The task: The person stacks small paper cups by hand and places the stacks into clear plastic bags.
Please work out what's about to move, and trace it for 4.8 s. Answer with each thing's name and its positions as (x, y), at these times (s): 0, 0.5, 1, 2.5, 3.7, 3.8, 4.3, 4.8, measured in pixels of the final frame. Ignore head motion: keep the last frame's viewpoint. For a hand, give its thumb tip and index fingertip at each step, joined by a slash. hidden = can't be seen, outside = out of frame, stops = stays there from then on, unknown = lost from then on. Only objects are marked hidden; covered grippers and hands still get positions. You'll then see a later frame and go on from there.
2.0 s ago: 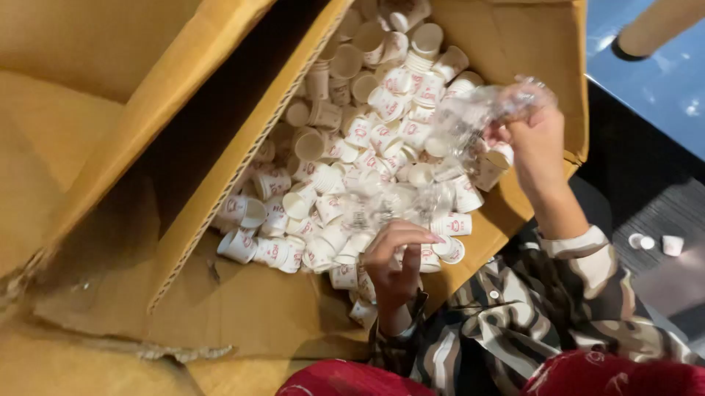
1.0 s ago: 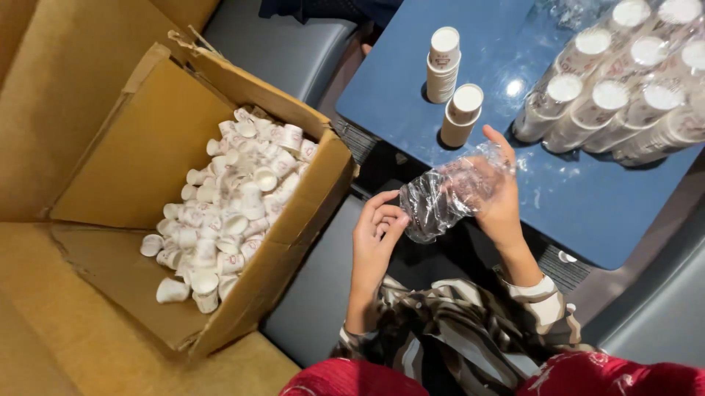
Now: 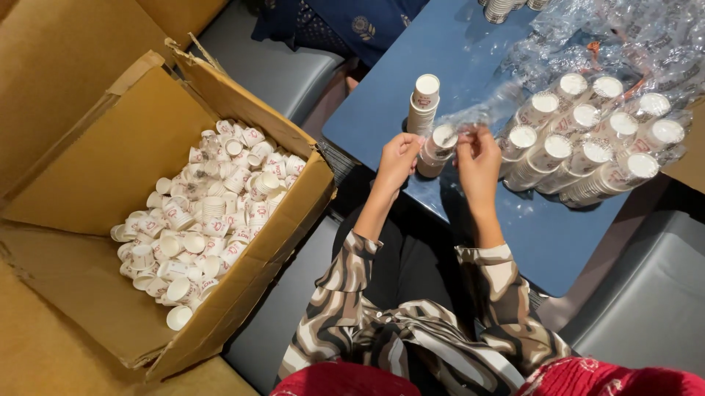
clear plastic bag: (474, 119) (445, 130) (436, 213) (450, 162) (465, 187) (463, 186) (452, 179) (432, 189)
tall stack of paper cups: (436, 151) (440, 148) (434, 193) (448, 166) (463, 192) (461, 189) (452, 180) (433, 190)
left hand: (423, 141)/(425, 144) (419, 153)/(414, 152) (421, 157)/(421, 157) (427, 159)/(437, 146) (456, 172)/(464, 161) (458, 178)/(462, 167) (445, 190)/(445, 180) (440, 201)/(440, 176)
right hand: (461, 136)/(461, 133) (453, 160)/(451, 152) (454, 164)/(449, 161) (485, 168)/(477, 151) (487, 188)/(490, 165) (475, 197)/(478, 173) (442, 203)/(454, 192) (424, 231)/(436, 201)

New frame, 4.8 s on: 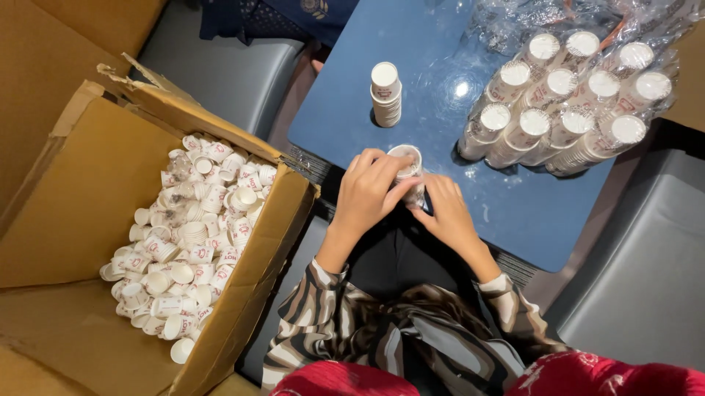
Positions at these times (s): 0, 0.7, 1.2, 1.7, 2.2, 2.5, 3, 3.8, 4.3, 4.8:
clear plastic bag: (409, 172) (487, 247) (615, 166) (615, 109) (628, 102) (628, 102) (628, 102) hidden hidden hidden
tall stack of paper cups: (409, 174) (488, 247) (613, 167) (609, 110) (624, 104) (624, 104) (624, 104) hidden hidden hidden
group of bagged cup stacks: (562, 101) (562, 101) (562, 101) (582, 59) (584, 44) (480, 46) stops
bunch of clear plastic bags: (562, 19) (562, 19) (562, 19) (562, 19) (562, 19) (562, 19) outside (240, 148) (31, 260) (118, 303)
orange plastic strip: (613, 33) (613, 33) (613, 33) hidden hidden hidden hidden (309, 113) (141, 330) (182, 340)
left hand: (419, 185)/(414, 157) (444, 206)/(455, 213) (508, 184)/(453, 114) (530, 144)/(475, 79) (510, 129)/(465, 82) (499, 128)/(470, 85) (495, 123)/(476, 87) (240, 289)/(223, 278) (113, 384)/(102, 377) (154, 354)/(152, 347)
right hand: (412, 209)/(419, 176) (446, 235)/(469, 201) (559, 177)/(595, 160) (551, 134)/(578, 120) (675, 101)/outside (643, 48)/(670, 2) outside (333, 102)/(332, 79) (149, 234)/(154, 226) (186, 367)/(118, 330)

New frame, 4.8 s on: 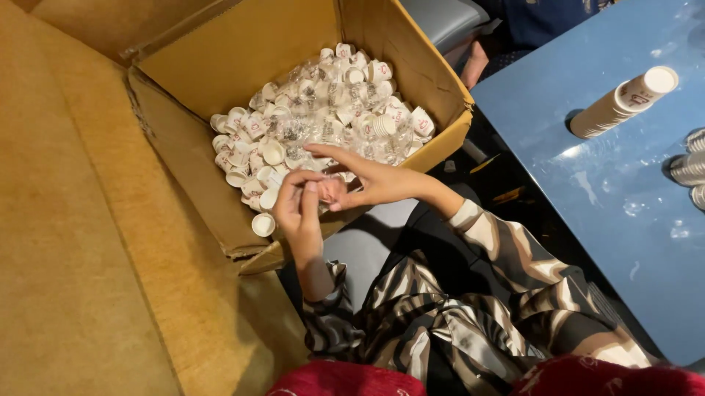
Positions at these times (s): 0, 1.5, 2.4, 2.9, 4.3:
cardboard box of loose cups: (303, 121) (303, 137) (314, 157) (322, 152) (322, 152)
orange plastic strip: (332, 190) (432, 161) hidden hidden hidden
left hand: (307, 183)/(310, 177) (401, 239)/(371, 213) (421, 262)/(406, 234) (427, 272)/(409, 246) (340, 190)/(329, 150)
right hand: (334, 207)/(311, 143) (472, 160)/(477, 147) (434, 214)/(438, 197) (460, 203)/(462, 187) (348, 198)/(352, 175)

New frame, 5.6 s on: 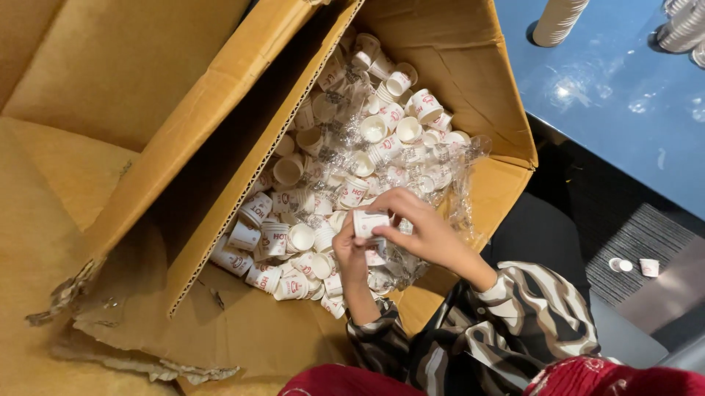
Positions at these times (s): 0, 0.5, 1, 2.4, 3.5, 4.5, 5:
short stack of paper cups: (370, 224) (369, 227) (348, 221) (358, 221) (352, 230) (395, 212) (382, 217)
left hand: (359, 236)/(371, 216) (372, 218)/(348, 203) (356, 220)/(332, 200) (360, 222)/(318, 194) (371, 236)/(361, 218) (383, 229)/(373, 197) (398, 230)/(380, 201)
right hand: (378, 230)/(373, 210) (385, 227)/(374, 210) (388, 140)/(390, 129) (420, 183)/(415, 181) (416, 158)/(406, 146) (408, 185)/(400, 182) (393, 193)/(381, 200)

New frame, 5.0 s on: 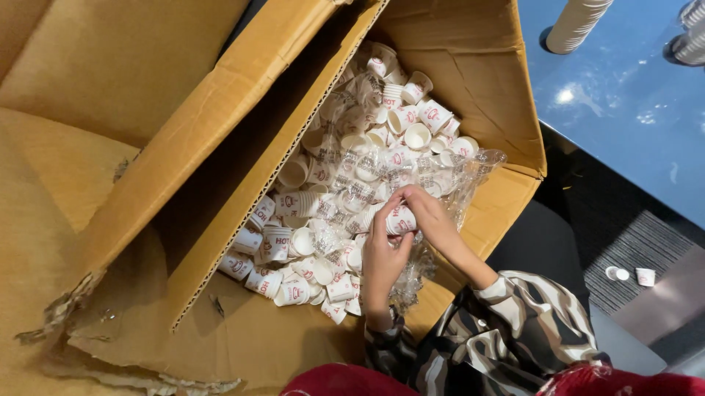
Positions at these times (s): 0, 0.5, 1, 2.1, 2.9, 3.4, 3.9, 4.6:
short stack of paper cups: (397, 219) (380, 215) (391, 214) (395, 217) (397, 208) (402, 211) (392, 211) (380, 217)
small white paper cup: (435, 116) (440, 113) (441, 163) hidden hidden hidden hidden hidden
left hand: (412, 232)/(395, 202) (395, 222)/(371, 201) (403, 223)/(383, 199) (406, 226)/(386, 201) (392, 221)/(387, 202) (388, 221)/(384, 209) (392, 222)/(377, 201) (396, 226)/(368, 202)
right hand: (409, 195)/(396, 201) (436, 122)/(439, 102) (424, 181)/(442, 160) (401, 134)/(410, 117) (387, 250)/(380, 235) (422, 221)/(417, 207) (421, 226)/(413, 209) (426, 111)/(406, 89)

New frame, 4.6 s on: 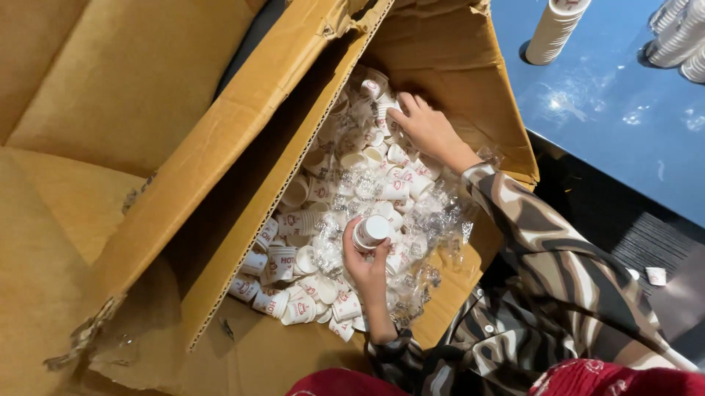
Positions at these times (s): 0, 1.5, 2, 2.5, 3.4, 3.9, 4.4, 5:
short stack of paper cups: (371, 233) (366, 238) (381, 235) (382, 238) (358, 226) (364, 232) (374, 231) (402, 235)
small white paper cup: hidden (393, 186) (427, 162) (386, 229) hidden hidden hidden hidden
small white paper cup: hidden hidden hidden hidden (403, 221) (413, 218) (430, 189) (431, 203)
left hand: (388, 241)/(359, 219) (393, 242)/(364, 219) (402, 240)/(375, 215) (402, 244)/(376, 213) (385, 239)/(361, 223) (386, 236)/(354, 216) (392, 238)/(364, 212) (416, 249)/(392, 212)
right hand: (410, 127)/(390, 108) (397, 206)/(395, 178) (437, 175)/(438, 145) (398, 243)/(390, 219) (412, 221)/(413, 218) (425, 224)/(428, 217) (447, 198)/(440, 195) (456, 183)/(413, 196)

